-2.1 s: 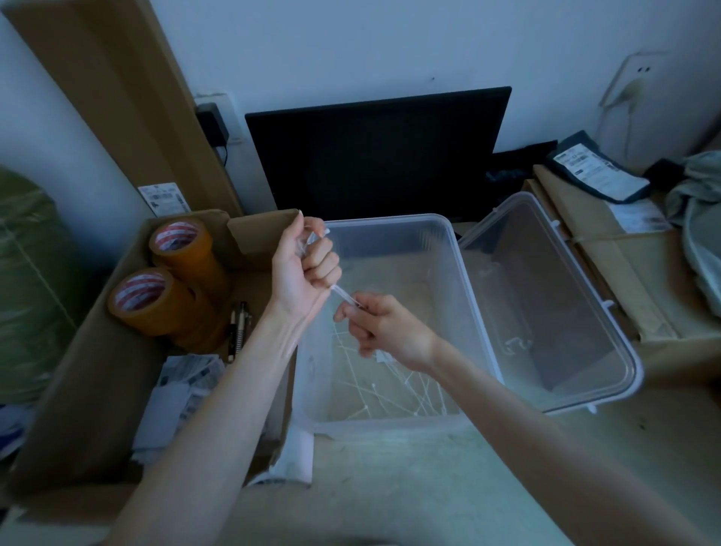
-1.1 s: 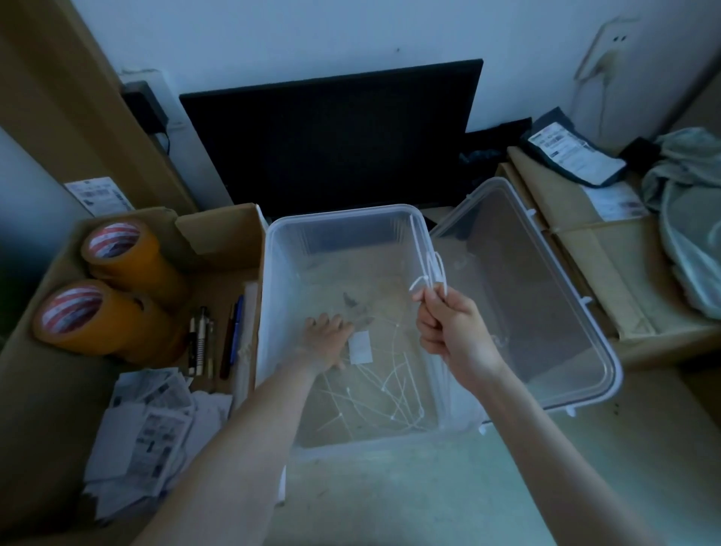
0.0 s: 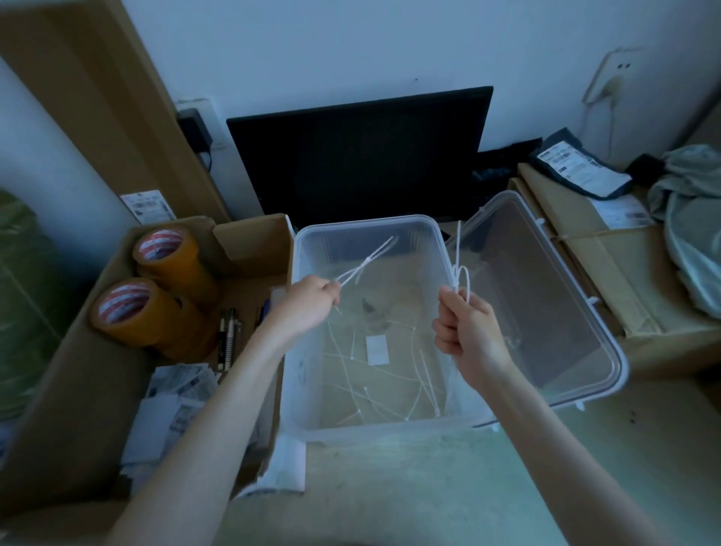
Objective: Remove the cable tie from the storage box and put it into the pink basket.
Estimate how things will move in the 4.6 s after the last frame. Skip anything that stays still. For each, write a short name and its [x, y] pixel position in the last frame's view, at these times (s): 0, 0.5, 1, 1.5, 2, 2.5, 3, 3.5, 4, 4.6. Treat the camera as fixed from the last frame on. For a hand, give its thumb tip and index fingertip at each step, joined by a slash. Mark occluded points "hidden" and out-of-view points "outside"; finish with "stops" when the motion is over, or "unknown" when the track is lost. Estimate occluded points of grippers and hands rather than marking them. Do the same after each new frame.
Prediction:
bunch of white cable ties: [458, 281] [444, 287] [486, 273] [485, 283] [479, 283] [414, 306] [396, 317] [420, 304] [392, 307] [414, 302]
left hand: [340, 278]/[337, 306] [390, 340]/[388, 362] [397, 348]/[386, 350] [423, 374]/[409, 363] [392, 329]/[397, 330] [349, 326]/[365, 333] [363, 335]/[378, 352] [336, 314]/[353, 324] [362, 289]/[363, 287] [341, 329]/[340, 335]
right hand: [440, 291]/[454, 305] [422, 284]/[428, 300] [475, 270]/[487, 297] [475, 283]/[486, 304] [466, 285]/[478, 307] [404, 310]/[406, 311] [374, 314]/[376, 322] [412, 293]/[408, 300] [380, 299]/[370, 318] [407, 296]/[401, 307]

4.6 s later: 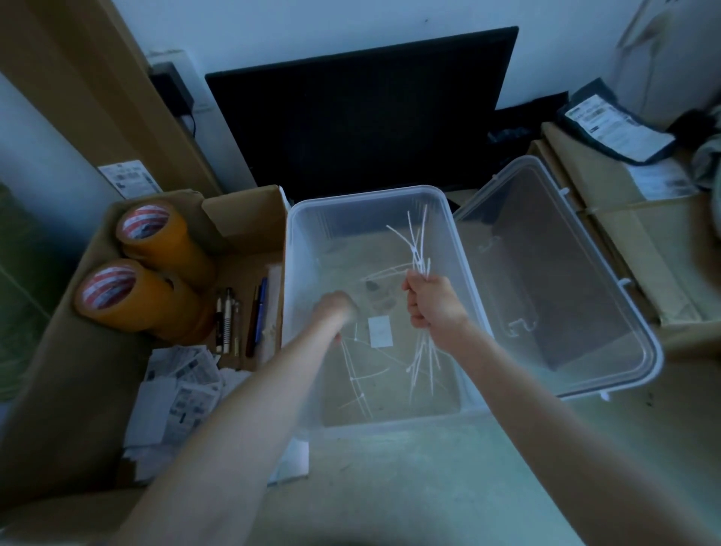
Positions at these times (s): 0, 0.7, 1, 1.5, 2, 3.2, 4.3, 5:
bunch of white cable ties: [421, 284] [432, 280] [429, 280] [431, 281] [414, 287] [385, 302] outside outside
left hand: [342, 310]/[342, 316] [370, 346]/[360, 344] [349, 335]/[353, 336] [353, 266]/[358, 290] [367, 293]/[367, 296] [352, 279]/[356, 281] outside outside
right hand: [414, 276]/[407, 289] [423, 264]/[418, 281] [421, 265]/[415, 283] [420, 266]/[422, 282] [403, 275]/[393, 288] [376, 311]/[378, 323] outside outside

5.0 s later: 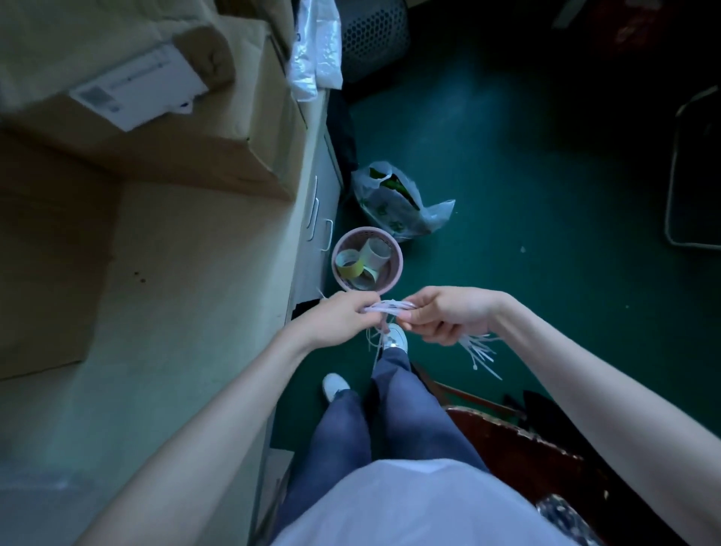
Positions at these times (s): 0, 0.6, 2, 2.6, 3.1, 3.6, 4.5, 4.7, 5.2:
bunch of white cable ties: [397, 308] [390, 293] [355, 283] [364, 282] [365, 278] [378, 280] [371, 257] stops
left hand: [383, 318]/[377, 327] [388, 306]/[386, 310] [343, 299]/[341, 302] [359, 300]/[364, 303] [354, 283]/[350, 286] [363, 275]/[364, 275] [351, 254]/[342, 246] [352, 254]/[343, 243] [348, 265]/[346, 243]
right hand: [397, 317]/[411, 328] [395, 289]/[402, 294] [414, 276]/[411, 270] [413, 289]/[407, 285] [416, 282]/[415, 270] [384, 284]/[387, 278] [388, 269]/[397, 256] [393, 270]/[401, 257] [399, 267]/[402, 258]

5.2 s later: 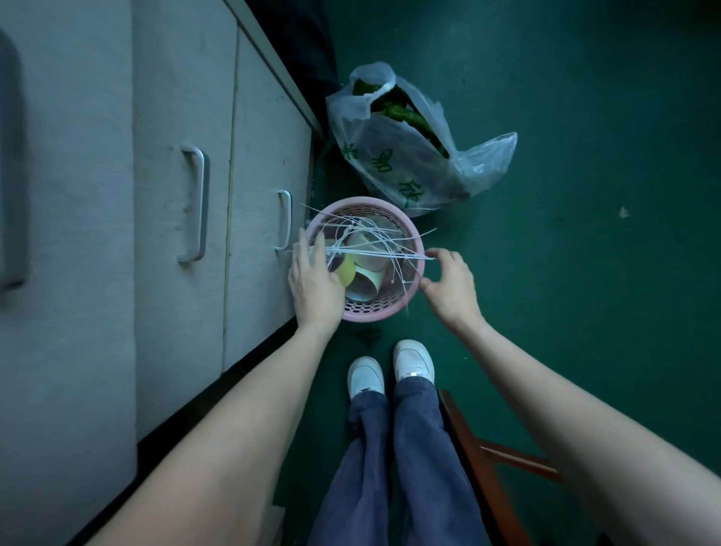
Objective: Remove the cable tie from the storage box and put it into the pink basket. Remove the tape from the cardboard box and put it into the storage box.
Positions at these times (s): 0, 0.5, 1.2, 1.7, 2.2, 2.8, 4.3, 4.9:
left hand: [323, 274]/[317, 232] [373, 430]/[393, 405] unknown
right hand: [418, 274]/[424, 253] [460, 364]/[457, 354] unknown

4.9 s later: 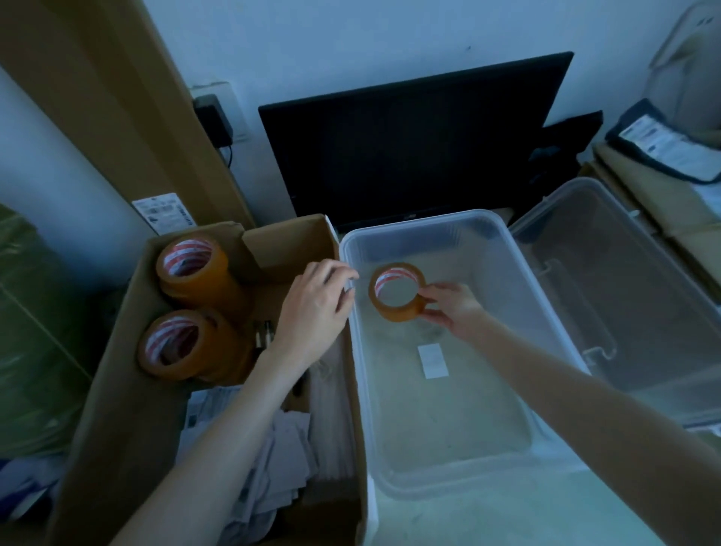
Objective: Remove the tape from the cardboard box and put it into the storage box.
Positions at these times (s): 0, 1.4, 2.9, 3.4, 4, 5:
roll of tan packing tape: [398, 292] hidden [374, 329] [374, 329] [374, 329] hidden
roll of tan packing tape: [176, 343] [176, 343] [230, 341] [370, 297] [386, 302] [356, 333]
left hand: [347, 290]/[351, 277] [222, 285]/[215, 259] [221, 389]/[227, 366] [293, 343]/[296, 316] [289, 338]/[295, 329] [195, 369]/[204, 346]
right hand: [418, 292]/[420, 292] [323, 320]/[314, 312] [247, 320]/[263, 303] [400, 290]/[390, 288] [408, 298]/[406, 295] [300, 314]/[294, 303]

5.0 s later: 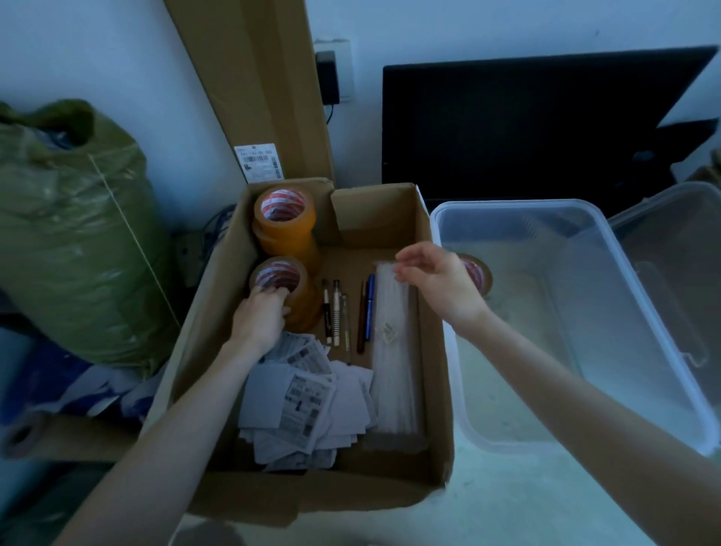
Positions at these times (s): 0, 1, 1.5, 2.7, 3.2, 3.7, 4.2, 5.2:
roll of tan packing tape: [279, 283] [395, 257] [436, 252] [463, 272] [479, 284] [479, 284] [479, 284] hidden
roll of tan packing tape: hidden [288, 293] [310, 282] [388, 254] [430, 265] [483, 248] [468, 259] [476, 250]
left hand: [278, 308]/[286, 290] [309, 313]/[299, 290] [322, 310]/[324, 298] [385, 294]/[387, 277] [391, 309]/[418, 290] [421, 287]/[434, 266] [396, 286]/[401, 281] [300, 237]/[292, 215]
right hand: [400, 268]/[395, 257] [422, 247]/[419, 244] [467, 250]/[455, 253] [487, 256]/[478, 249] [457, 247]/[462, 244] [518, 247]/[509, 264] [494, 247]/[486, 253] [415, 265]/[409, 257]

